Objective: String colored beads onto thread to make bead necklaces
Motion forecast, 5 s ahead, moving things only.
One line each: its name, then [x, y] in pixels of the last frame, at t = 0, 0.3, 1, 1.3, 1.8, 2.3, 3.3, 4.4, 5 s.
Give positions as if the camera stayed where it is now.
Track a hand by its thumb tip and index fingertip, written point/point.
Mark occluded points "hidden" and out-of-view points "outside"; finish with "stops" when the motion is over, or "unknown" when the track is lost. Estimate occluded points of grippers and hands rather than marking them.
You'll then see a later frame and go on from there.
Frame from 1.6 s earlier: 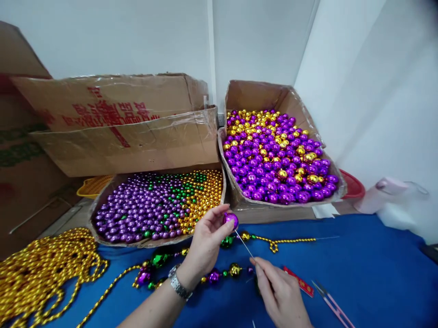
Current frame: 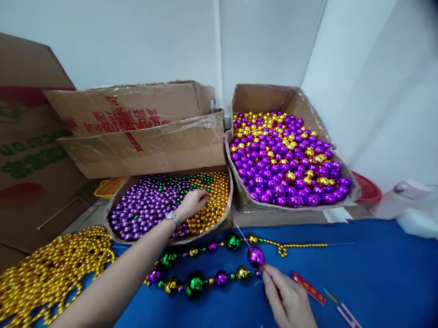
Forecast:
long beading needle: [246, 241] [241, 239] [243, 239] [246, 240] [254, 231] [260, 222] [244, 253] hidden [272, 223]
large purple bead: [256, 258] [252, 258] [253, 258] [257, 258] hidden hidden [257, 271] hidden [283, 249]
small green bead: hidden hidden hidden hidden hidden [338, 289] [232, 230] hidden [276, 232]
left hand: [207, 198]/[208, 197] [206, 203]/[205, 200] [212, 204]/[211, 200] [211, 194]/[208, 193] [367, 304]/[359, 304] [346, 278]/[346, 280] [230, 230]/[229, 218] [300, 177]/[297, 171] [270, 176]/[272, 172]

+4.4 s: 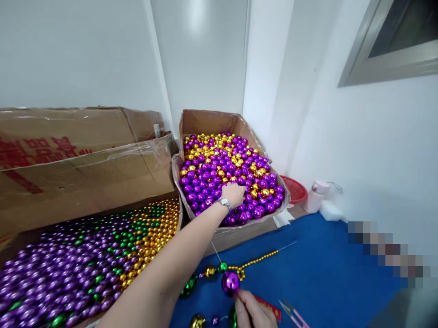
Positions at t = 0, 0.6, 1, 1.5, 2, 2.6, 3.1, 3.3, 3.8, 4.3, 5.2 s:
long beading needle: hidden [221, 255] [196, 275] [194, 280] [201, 294] [203, 285] [194, 298] [190, 297] [188, 303] [189, 306] [228, 278]
large purple bead: hidden [233, 282] [215, 298] [213, 303] [214, 304] [221, 310] [214, 318] [211, 317] [210, 323] [211, 323] [242, 311]
small green bead: hidden [225, 264] [203, 282] [200, 287] [199, 290] [209, 295] [200, 303] [196, 302] [194, 307] [195, 310] hidden
large gold bead: hidden [210, 208] [184, 247] [180, 255] [190, 279] [208, 276] [195, 288] [191, 287] [189, 293] [189, 295] [237, 304]
small purple bead: hidden hidden hidden hidden hidden hidden hidden [152, 268] [156, 276] [157, 279] hidden
left hand: [247, 195]/[244, 190] [208, 205]/[212, 200] [172, 245]/[177, 238] [166, 254]/[173, 247] [179, 285]/[179, 262] [144, 251]/[150, 242] [143, 255]/[147, 248] [149, 262]/[158, 258] [154, 271]/[159, 267] [155, 275]/[158, 274] [216, 284]/[217, 285]

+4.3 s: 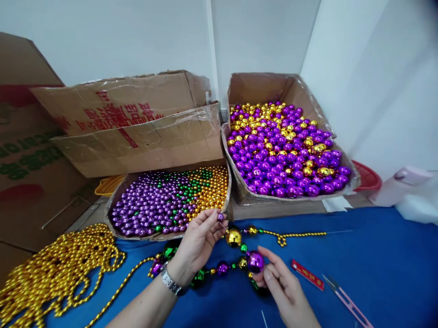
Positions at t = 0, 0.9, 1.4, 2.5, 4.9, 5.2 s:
long beading needle: [240, 244] [278, 234] [272, 223] [316, 218] [256, 249] [207, 265]
multicolored bead necklace: [205, 261] [205, 261] [205, 261] [218, 262] [198, 262] [198, 262]
large purple bead: [255, 261] [282, 263] hidden [219, 271] stops
small green bead: [244, 248] hidden hidden [230, 271] stops
large gold bead: [234, 238] [276, 257] [284, 254] [243, 270] stops
small purple bead: [220, 217] hidden hidden [305, 251] [252, 269] [252, 269]
left hand: [219, 214]/[220, 214] [273, 233]/[273, 235] [267, 205]/[265, 207] [225, 290]/[232, 267] unknown
right hand: [267, 269]/[260, 249] [295, 261]/[283, 241] [285, 247]/[275, 239] [315, 238]/[312, 233] [258, 259]/[250, 252] [235, 299]/[222, 288]

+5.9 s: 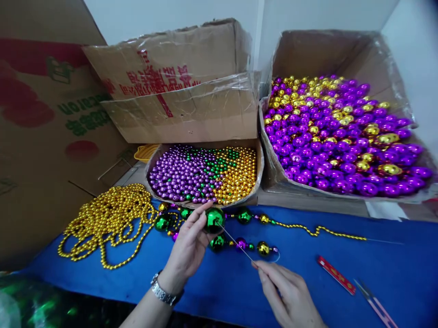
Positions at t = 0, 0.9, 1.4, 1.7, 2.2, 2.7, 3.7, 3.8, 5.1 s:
long beading needle: [237, 244] [243, 244] [250, 253] [249, 228] [258, 225] [254, 226] [273, 240] [278, 243] [413, 223]
large green bead: [214, 220] [215, 221] [234, 238] [262, 244] [267, 243] [264, 244] [275, 251] [280, 254] [283, 246]
small gold bead: hidden hidden hidden hidden hidden [242, 207] [266, 229] [275, 239] [296, 249]
left hand: [206, 215]/[212, 202] [216, 221]/[212, 203] [240, 253]/[220, 207] [226, 204]/[229, 190] [235, 191]/[239, 189] [240, 205]/[242, 200] [275, 230]/[271, 226] [280, 235]/[279, 235] [300, 259]/[294, 252]
right hand: [263, 277]/[251, 267] [272, 277]/[258, 265] [268, 271]/[256, 263] [279, 266]/[270, 265] [287, 264]/[276, 260] [285, 267]/[276, 264] [295, 269]/[288, 264] [297, 269]/[291, 268] [393, 248]/[377, 239]

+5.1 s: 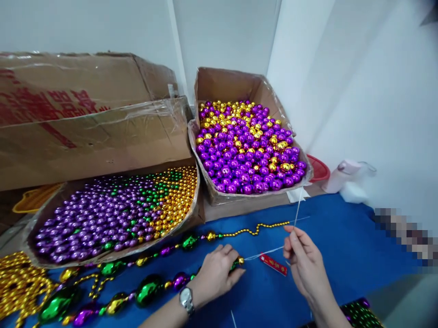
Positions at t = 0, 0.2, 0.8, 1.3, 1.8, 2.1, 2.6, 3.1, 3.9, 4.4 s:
long beading needle: [298, 210] [282, 214] [260, 223] [235, 244] [221, 262] [222, 262] [224, 265] [221, 244] [223, 247] [220, 249]
large green bead: [233, 263] [232, 266] [228, 278] stops
small gold bead: [242, 261] [242, 265] [243, 281] stops
large purple bead: hidden hidden hidden [207, 237] [196, 241] [196, 242] [206, 252] [231, 256] [235, 261] [232, 263]
right hand: [291, 234]/[285, 229] [279, 239]/[272, 234] [265, 252]/[256, 245] [255, 276]/[245, 264] [247, 288]/[234, 278] [248, 289]/[235, 280] [242, 284]/[231, 276] [243, 276]/[235, 267] [248, 282]/[240, 273] [245, 284]/[237, 274]

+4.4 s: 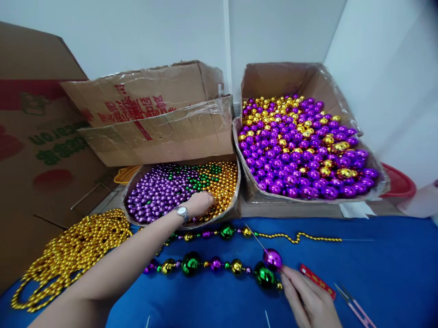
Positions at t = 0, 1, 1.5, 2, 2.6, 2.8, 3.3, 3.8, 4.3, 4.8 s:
long beading needle: [259, 242] [258, 236] [257, 233] [254, 235] [250, 237] [249, 236] [242, 238] [245, 243] [294, 259] [326, 251]
large purple bead: [272, 260] [268, 253] [266, 250] [264, 253] [260, 255] [259, 255] [253, 256] [256, 260] [292, 267] [293, 264]
small green bead: hidden hidden hidden hidden hidden hidden [228, 216] [234, 224] hidden hidden
left hand: [209, 206]/[214, 209] outside [199, 187]/[201, 186] [205, 189]/[205, 184] [207, 189]/[206, 186] [210, 187]/[209, 186] [227, 215]/[228, 210] [235, 224]/[234, 219] [298, 253]/[301, 258] [305, 260]/[303, 268]

